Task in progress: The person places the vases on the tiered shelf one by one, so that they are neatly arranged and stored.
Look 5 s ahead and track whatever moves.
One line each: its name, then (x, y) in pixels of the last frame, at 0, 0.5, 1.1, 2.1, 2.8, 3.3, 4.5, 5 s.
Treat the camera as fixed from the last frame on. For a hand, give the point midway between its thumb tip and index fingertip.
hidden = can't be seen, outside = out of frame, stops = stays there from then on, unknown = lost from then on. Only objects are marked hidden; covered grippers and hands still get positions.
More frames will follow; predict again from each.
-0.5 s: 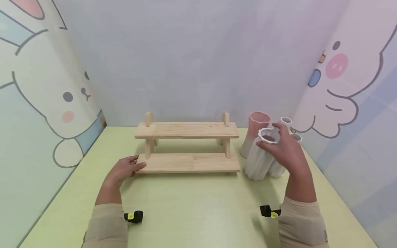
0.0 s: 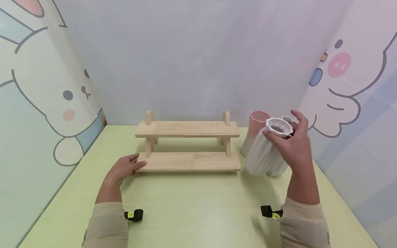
wide white ribbed vase: (265, 148) (263, 147) (254, 145) (235, 144) (229, 144) (222, 144) (204, 142) (199, 142)
right hand: (282, 121) (277, 120) (262, 122) (241, 122) (233, 122) (226, 122) (205, 119) (199, 119)

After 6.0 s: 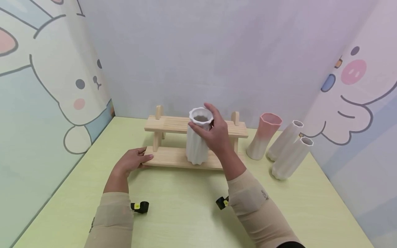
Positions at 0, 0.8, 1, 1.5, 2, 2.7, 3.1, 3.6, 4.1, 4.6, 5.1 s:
wide white ribbed vase: (198, 138) (187, 137) (185, 137) (179, 136) (173, 136) (168, 136) stops
right hand: (197, 114) (184, 113) (181, 113) (175, 112) (167, 111) (161, 111) (162, 112) (162, 112) (162, 112) (162, 111) (190, 111)

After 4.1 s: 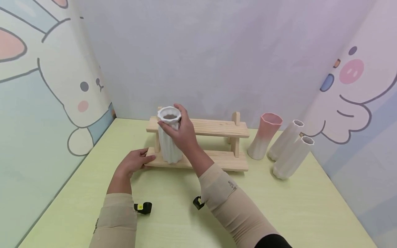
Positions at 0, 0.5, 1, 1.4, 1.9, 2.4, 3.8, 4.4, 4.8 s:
right hand: (165, 112) (165, 111) (193, 111) (226, 114) (255, 118) (271, 116) (271, 123) (278, 118) (281, 115)

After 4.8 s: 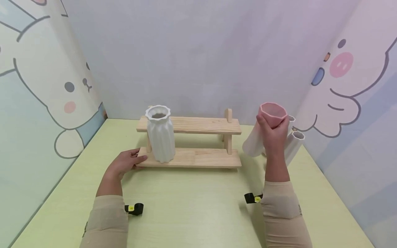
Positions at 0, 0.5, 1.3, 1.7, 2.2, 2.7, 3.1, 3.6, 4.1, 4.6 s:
pink and white vase: (262, 130) (262, 131) (255, 131) (251, 132) (246, 133) (243, 133) (240, 134) (237, 135) (234, 136) (232, 136)
right hand: (271, 111) (271, 111) (262, 111) (257, 113) (251, 114) (247, 115) (243, 116) (240, 117) (237, 117) (233, 118)

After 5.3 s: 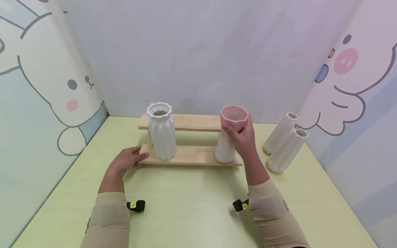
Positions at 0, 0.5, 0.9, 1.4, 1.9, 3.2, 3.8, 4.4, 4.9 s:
right hand: (231, 116) (228, 116) (226, 117) (225, 117) (224, 117) (224, 117) (229, 116) (260, 108) (295, 105)

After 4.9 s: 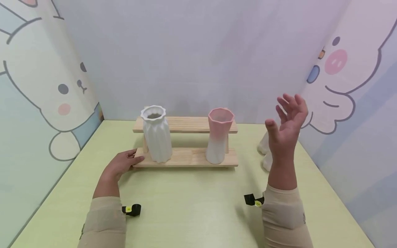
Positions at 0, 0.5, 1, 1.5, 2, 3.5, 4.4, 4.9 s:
slim white vase: (268, 162) (268, 162) (268, 162) (268, 162) (283, 152) (283, 149) (279, 144) (276, 143)
right hand: (286, 106) (307, 106) (307, 113) (296, 127) (287, 137) (284, 137) (279, 129) (276, 127)

